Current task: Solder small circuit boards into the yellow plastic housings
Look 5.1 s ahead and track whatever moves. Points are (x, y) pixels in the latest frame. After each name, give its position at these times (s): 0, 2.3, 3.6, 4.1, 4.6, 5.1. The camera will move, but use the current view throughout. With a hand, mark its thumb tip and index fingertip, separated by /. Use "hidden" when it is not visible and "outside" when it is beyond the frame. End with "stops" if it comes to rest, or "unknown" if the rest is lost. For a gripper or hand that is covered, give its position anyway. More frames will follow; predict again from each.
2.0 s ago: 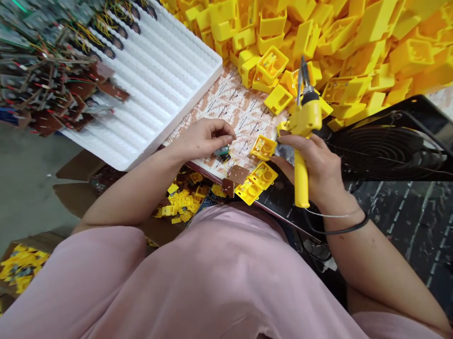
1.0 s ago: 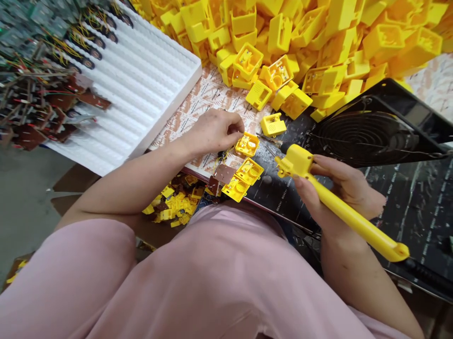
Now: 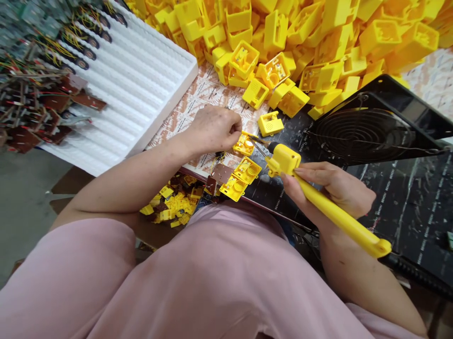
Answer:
yellow soldering gun: (310, 190) hidden hidden (384, 233) (388, 236) (327, 190)
yellow plastic housing: hidden hidden hidden hidden (298, 104) (281, 126)
left hand: (233, 134)/(236, 134) (228, 143)/(226, 143) (190, 190)/(183, 184) (201, 198)/(202, 190) (289, 105)/(296, 91) (256, 138)/(253, 129)

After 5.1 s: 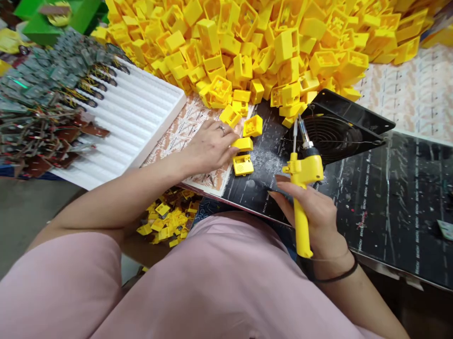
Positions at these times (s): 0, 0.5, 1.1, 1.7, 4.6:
yellow soldering gun: (302, 186) (247, 165) (277, 172) (266, 125) (283, 178)
yellow plastic housing: (243, 166) (221, 175) (223, 175) (233, 180) (233, 180)
yellow plastic housing: (243, 144) (239, 164) (259, 176) (253, 185) (251, 185)
yellow plastic housing: (253, 125) (253, 125) (253, 125) (254, 136) (254, 166)
yellow plastic housing: (230, 116) (230, 116) (230, 116) (219, 137) (240, 162)
left hand: (238, 148)/(237, 141) (209, 165)/(211, 158) (223, 181)/(225, 163) (219, 146)/(216, 125) unknown
right hand: (273, 192)/(276, 186) (236, 175)/(234, 164) (252, 192)/(256, 172) (252, 145)/(252, 133) (262, 188)/(258, 174)

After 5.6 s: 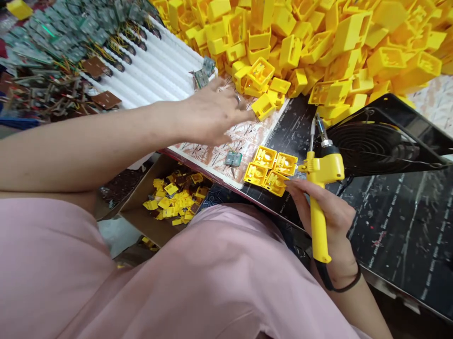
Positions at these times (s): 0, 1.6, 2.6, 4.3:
yellow soldering gun: (319, 188) (349, 242) (326, 241) (335, 237)
wired circuit board: (233, 158) (228, 148) hidden hidden
left hand: (236, 125)/(239, 122) (244, 170)/(240, 175) stops
right hand: (289, 189)/(289, 184) (312, 220)/(332, 202) (289, 225)/(301, 231) (306, 220)/(310, 212)

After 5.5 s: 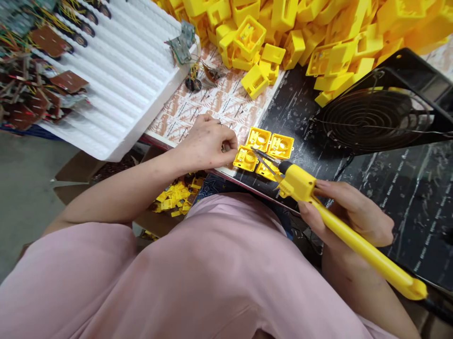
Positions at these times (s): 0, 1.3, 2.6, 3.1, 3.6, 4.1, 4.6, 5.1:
yellow soldering gun: hidden (336, 215) (333, 189) (295, 131) (291, 139) (332, 172) (338, 192) (361, 223)
yellow plastic housing: (281, 146) (281, 146) (281, 146) (278, 147) (277, 157) (284, 158) stops
wired circuit board: (180, 50) (180, 50) (180, 50) (206, 28) (223, 34) hidden hidden (210, 111)
wired circuit board: hidden hidden hidden hidden (224, 46) (212, 77) (214, 87) (214, 87)
left hand: (234, 151)/(232, 154) (236, 153)/(234, 153) (237, 152)/(234, 154) (210, 28)/(206, 37) (213, 32)/(226, 40) (237, 121)/(228, 116) (238, 133)/(237, 136) (245, 150)/(240, 154)

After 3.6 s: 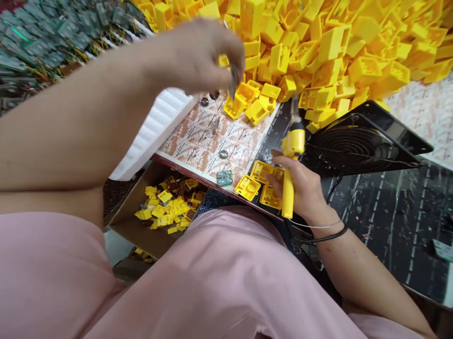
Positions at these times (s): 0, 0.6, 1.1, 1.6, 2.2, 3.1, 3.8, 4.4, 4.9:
yellow soldering gun: (290, 162) (327, 192) (334, 211) (355, 238) (333, 236) (348, 234) (350, 233) (337, 230) (326, 229)
wired circuit board: (234, 80) hidden hidden (216, 134) stops
wired circuit board: (232, 87) (221, 108) (221, 116) stops
left hand: (227, 79)/(235, 83) (242, 144)/(233, 139) (243, 154)/(241, 156) (249, 169)/(244, 173) (248, 169)/(244, 170) (245, 168)/(242, 170) (255, 165)/(251, 167) (252, 160)/(249, 164) (255, 160)/(251, 164)
right hand: (268, 173)/(270, 162) (291, 192)/(299, 182) (299, 210)/(302, 198) (319, 217)/(336, 201) (300, 220)/(310, 225) (314, 215)/(318, 210) (313, 210)/(337, 201) (304, 213)/(322, 208) (294, 211)/(306, 215)

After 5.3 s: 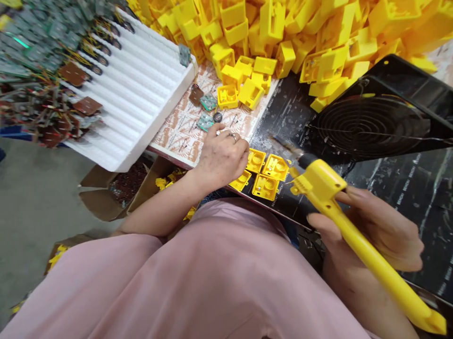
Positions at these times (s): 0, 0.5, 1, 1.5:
yellow soldering gun: (303, 199) (293, 176) (292, 172) (292, 165)
yellow plastic housing: (265, 187) (265, 187) (264, 184) (241, 176)
yellow plastic housing: (276, 168) (273, 165) (274, 163) (249, 157)
wired circuit board: (208, 103) (208, 103) (216, 112) (204, 104)
left hand: (244, 147)/(242, 152) (237, 154)/(246, 147) (210, 120)/(213, 123) (207, 126)/(216, 125)

